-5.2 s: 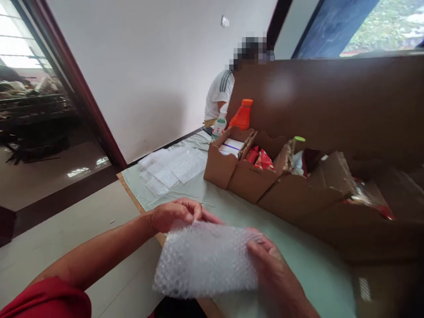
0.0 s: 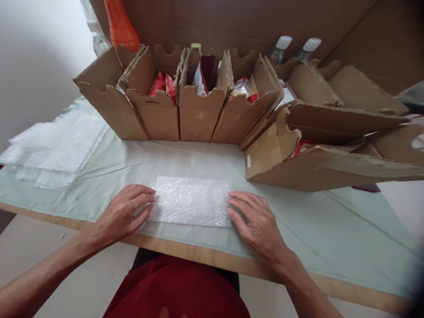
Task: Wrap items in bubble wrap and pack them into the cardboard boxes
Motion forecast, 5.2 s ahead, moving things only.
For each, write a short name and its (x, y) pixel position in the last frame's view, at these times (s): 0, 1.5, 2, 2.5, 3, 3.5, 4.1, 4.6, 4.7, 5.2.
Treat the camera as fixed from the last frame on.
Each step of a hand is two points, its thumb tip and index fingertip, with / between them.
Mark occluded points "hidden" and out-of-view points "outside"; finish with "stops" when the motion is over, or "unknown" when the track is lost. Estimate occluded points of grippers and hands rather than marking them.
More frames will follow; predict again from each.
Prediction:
clear bubble wrap sheet: (187, 193) (187, 193) (195, 201) (202, 209) (214, 208) (198, 210) (193, 205) (195, 195) (193, 196) (196, 199)
whitish bubble wrap sheet: (192, 201) (183, 199) (113, 172) (49, 149) (63, 149) stops
left hand: (150, 202)/(155, 203) (168, 186)/(166, 189) (88, 172)/(91, 178) (32, 165)/(25, 167) (181, 204)/(191, 188) (196, 178)/(211, 172) (169, 224)/(178, 222) (176, 215)/(181, 198) (177, 222)/(181, 205) (180, 209)/(185, 201)
right hand: (232, 206)/(227, 202) (217, 195)/(218, 198) unknown

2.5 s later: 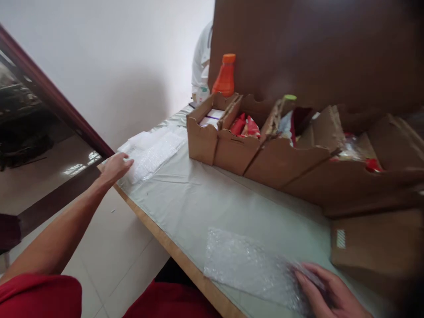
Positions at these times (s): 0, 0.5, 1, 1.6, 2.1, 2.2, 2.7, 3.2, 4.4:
clear bubble wrap sheet: (255, 269) (286, 286) (261, 274) (253, 262) (255, 250) (253, 250) (256, 256) (258, 266) outside
whitish bubble wrap sheet: (146, 154) (156, 158) stops
left hand: (132, 161)/(127, 161) (233, 250)/(246, 235) (259, 230)/(280, 231) (215, 266)/(226, 269) (224, 259)/(234, 243) (224, 268)/(234, 252) (229, 255)/(237, 247) (235, 259)/(243, 252) outside
right hand: (293, 268)/(295, 261) (339, 298)/(340, 278) outside/(257, 301) outside/(256, 300) (250, 288)/(242, 273) (254, 285)/(243, 273) (267, 291)/(259, 273) (267, 287)/(258, 271) outside

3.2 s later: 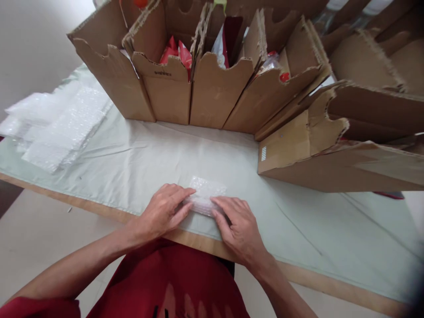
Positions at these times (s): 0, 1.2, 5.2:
clear bubble wrap sheet: (205, 198) (229, 231) outside
cardboard box with red snack packets: (348, 143) (348, 143) (329, 174)
left hand: (190, 200)/(197, 192) (227, 231)/(232, 222) (249, 204)/(243, 157)
right hand: (216, 209)/(209, 201) (239, 237)/(232, 227) (337, 209)/(325, 198)

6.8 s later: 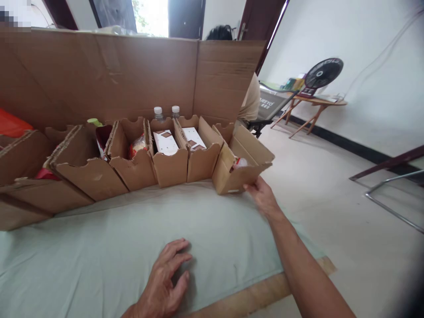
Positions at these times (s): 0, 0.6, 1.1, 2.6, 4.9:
cardboard box with red snack packets: (241, 161) (233, 149) (231, 147) (219, 146) hidden
cardboard box with white carton: (200, 148) (200, 148) (200, 148) (260, 236) (158, 179)
left hand: (182, 271)/(193, 260) (187, 274)/(196, 262) (188, 273)/(199, 262) (194, 242)/(190, 204) outside
right hand: (243, 185)/(245, 175) (232, 168)/(233, 158) (235, 167)/(237, 160) unknown

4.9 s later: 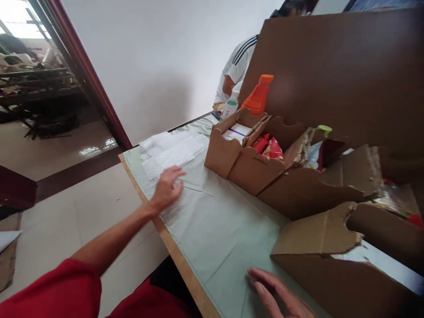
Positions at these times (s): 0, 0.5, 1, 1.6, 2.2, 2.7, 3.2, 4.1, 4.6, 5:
whitish bubble wrap sheet: (174, 154) (168, 153) (188, 211) (222, 246) (194, 211) (170, 131) (171, 143) (167, 144) (163, 152) (163, 152)
left hand: (180, 182)/(186, 174) (154, 161)/(155, 160) (191, 188)/(182, 195) (205, 255)/(201, 224) (180, 209)/(183, 210) (174, 110)/(171, 116) (171, 152)/(170, 142) (161, 142)/(161, 139) (169, 167)/(169, 166) (169, 168)/(170, 171)

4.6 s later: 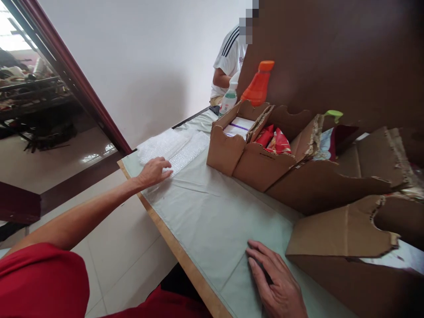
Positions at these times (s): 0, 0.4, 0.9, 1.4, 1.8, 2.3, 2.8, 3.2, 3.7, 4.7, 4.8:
long bubble wrap strip: (184, 157) (186, 156) (189, 172) (184, 171) (183, 165) (189, 223) outside (258, 282) (242, 249) (242, 240) (241, 239)
left hand: (169, 171)/(169, 169) (170, 172)/(171, 175) (182, 177)/(180, 179) (166, 175)/(172, 171) (161, 171)/(169, 168) (181, 194)/(183, 184) (240, 210)/(249, 202) outside/(231, 300) (216, 274)/(219, 244) (219, 260)/(224, 249) (220, 258)/(224, 248)
right hand: (252, 259)/(244, 250) (253, 261)/(244, 252) (219, 235)/(213, 225) (175, 210)/(174, 193) (184, 192)/(179, 193) (220, 276)/(207, 275) outside outside (258, 301)/(267, 270) (251, 305)/(242, 286) (247, 300)/(235, 283)

